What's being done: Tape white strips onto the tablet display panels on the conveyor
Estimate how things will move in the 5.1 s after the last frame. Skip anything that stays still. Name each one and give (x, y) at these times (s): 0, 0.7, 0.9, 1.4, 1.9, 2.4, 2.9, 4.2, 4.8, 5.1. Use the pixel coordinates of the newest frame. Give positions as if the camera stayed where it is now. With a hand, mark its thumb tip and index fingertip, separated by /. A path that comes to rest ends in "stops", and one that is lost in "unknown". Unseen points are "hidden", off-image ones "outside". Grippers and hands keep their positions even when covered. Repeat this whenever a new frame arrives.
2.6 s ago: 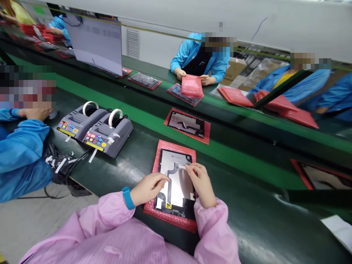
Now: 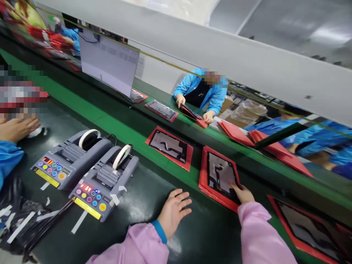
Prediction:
tablet display panel with flex cable: (169, 146) (161, 140) (159, 139) (164, 155) (193, 193) (216, 249) (212, 258) (179, 239) stops
red bubble sleeve: (169, 148) (161, 141) (160, 140) (166, 158) (188, 203) (192, 241) (178, 246) stops
white tape strip: hidden hidden hidden hidden hidden hidden hidden (6, 188) outside (177, 240)
left hand: (179, 199)/(181, 191) (166, 177)/(169, 172) (166, 177)/(170, 173) (159, 169)/(155, 160) (178, 199)/(177, 182) (183, 208)/(183, 204) (150, 242)/(147, 216) (46, 190)/(23, 185) (162, 261)/(178, 254) (152, 239)/(165, 232)

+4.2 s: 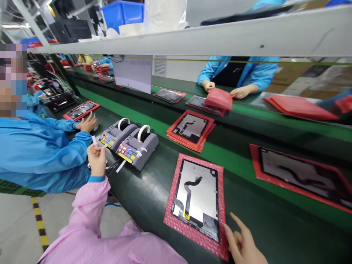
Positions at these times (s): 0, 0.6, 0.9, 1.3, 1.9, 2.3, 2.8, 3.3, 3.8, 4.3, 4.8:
tablet display panel with flex cable: (304, 176) (304, 176) (304, 176) (304, 176) (304, 176) (304, 176) (304, 176) (304, 176) (304, 176) (304, 176) (208, 137)
red bubble sleeve: (301, 178) (301, 178) (301, 178) (301, 178) (301, 178) (301, 178) (301, 178) (301, 178) (301, 178) (301, 178) (206, 139)
white tape strip: (95, 142) (198, 197) (189, 188) (186, 187) (187, 191) hidden hidden hidden hidden hidden hidden
white tape strip: (101, 146) hidden hidden hidden (181, 183) (187, 179) (196, 182) (196, 181) hidden hidden hidden
left hand: (107, 148)/(99, 145) (176, 197)/(188, 195) (171, 189)/(181, 186) (176, 196)/(186, 191) (177, 191)/(182, 189) (180, 185)/(182, 179) (191, 191)/(199, 184) (191, 191)/(201, 184) (192, 191)/(200, 185) (192, 190)/(197, 180) (183, 179)/(187, 173)
right hand: (227, 227)/(234, 217) (203, 198)/(201, 201) (188, 187)/(191, 192) (186, 181)/(188, 184) (192, 176)/(197, 169) (196, 179)/(196, 182) (201, 176)/(202, 182) (199, 176)/(203, 182) (216, 201)/(218, 206) (239, 179)/(237, 173) (227, 149)/(227, 154)

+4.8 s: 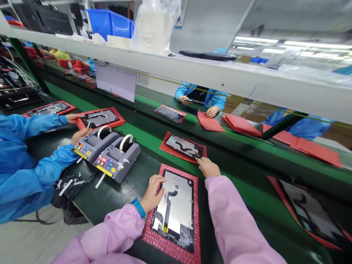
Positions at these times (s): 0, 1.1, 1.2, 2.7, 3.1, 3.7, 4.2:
tablet display panel with flex cable: (184, 147) (182, 203) (183, 203) (174, 206) stops
red bubble sleeve: (183, 149) (172, 205) (172, 204) (173, 211) stops
white tape strip: hidden hidden hidden (71, 151) (71, 153) (71, 156) (177, 217)
white tape strip: hidden hidden hidden hidden hidden (79, 161) (143, 223)
left hand: (163, 188)/(167, 183) (161, 186)/(161, 187) (161, 187)/(161, 189) (87, 162)/(78, 159) unknown
right hand: (198, 158)/(199, 163) (204, 215)/(201, 210) (205, 218)/(202, 211) (205, 228)/(204, 222) (196, 227)/(194, 221) (195, 227)/(196, 221) (183, 228)/(181, 218)

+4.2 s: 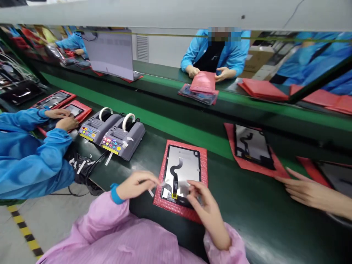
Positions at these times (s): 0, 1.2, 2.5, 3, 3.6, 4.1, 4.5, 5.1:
tablet display panel with flex cable: (335, 176) (335, 176) (335, 176) (335, 176) (335, 176) (279, 152) (250, 145) (209, 192)
red bubble sleeve: (327, 176) (327, 176) (327, 176) (327, 176) (327, 176) (272, 154) (239, 146) (195, 180)
white tape strip: (184, 186) (175, 173) hidden hidden hidden hidden hidden hidden
white tape strip: (151, 192) hidden (184, 162) (182, 163) hidden hidden hidden hidden
left hand: (151, 181)/(157, 186) (175, 195)/(176, 188) (171, 173)/(180, 165) (178, 175)/(186, 165) (179, 175)/(185, 168) (179, 175)/(185, 168) (178, 175)/(185, 168) (191, 179)/(184, 165)
right hand: (190, 194)/(188, 187) (175, 169)/(175, 171) (191, 162)/(190, 168) (185, 158)/(186, 164) (211, 160)/(216, 164) (277, 170)/(267, 162) (248, 157)/(248, 150) (218, 190)/(220, 185)

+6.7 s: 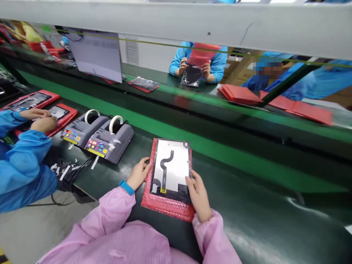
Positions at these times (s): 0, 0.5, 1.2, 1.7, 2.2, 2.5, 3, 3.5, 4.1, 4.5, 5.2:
white tape strip: (95, 162) (97, 163) (41, 144) (39, 152) (47, 141) (147, 178) (165, 175) (159, 167) (160, 172) hidden hidden
white tape strip: hidden hidden hidden hidden (58, 141) (142, 189) hidden hidden hidden (156, 171) (171, 159)
left hand: (151, 164)/(151, 160) (99, 165)/(114, 168) (71, 145)/(59, 145) (73, 151)/(59, 149) (73, 146)/(62, 142) (141, 184)/(145, 187) (150, 180)/(157, 173) (149, 177)/(158, 174) (155, 177)/(162, 173) (154, 179)/(158, 173) (166, 175)/(171, 170)
right hand: (188, 177)/(189, 171) (198, 180)/(200, 178) (201, 182)/(199, 179) (189, 186)/(187, 182) (192, 190)/(190, 186) (176, 192)/(173, 187) (165, 171)/(169, 176) (157, 165)/(163, 171) (159, 163)/(163, 158) (162, 159)/(161, 158) (176, 157)/(176, 162)

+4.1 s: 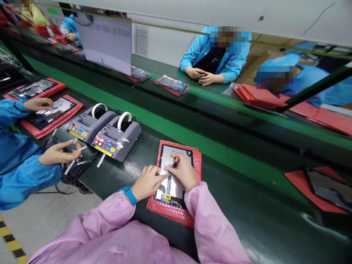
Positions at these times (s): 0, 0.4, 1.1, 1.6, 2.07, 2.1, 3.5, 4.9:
tablet display panel with flex cable: (174, 176) (174, 176) (174, 176) (174, 176) (174, 176) (174, 176) (174, 176) (186, 154)
red bubble sleeve: (174, 181) (174, 181) (174, 181) (174, 181) (174, 181) (174, 181) (174, 181) (187, 159)
white tape strip: hidden (164, 175) (180, 162) (177, 164) (175, 164) (175, 164) hidden hidden
left hand: (162, 180)/(169, 176) (161, 182)/(167, 177) (174, 178)/(179, 174) (174, 180)/(180, 174) (174, 180)/(179, 173) (174, 180)/(179, 173) (179, 184)/(181, 169) (173, 157)/(170, 148)
right hand: (167, 165)/(171, 159) (170, 162)/(169, 160) (185, 160)/(185, 165) (180, 159)/(180, 163) (178, 158)/(182, 163) (179, 158)/(184, 163) (199, 176)/(198, 176) (201, 165)/(200, 162)

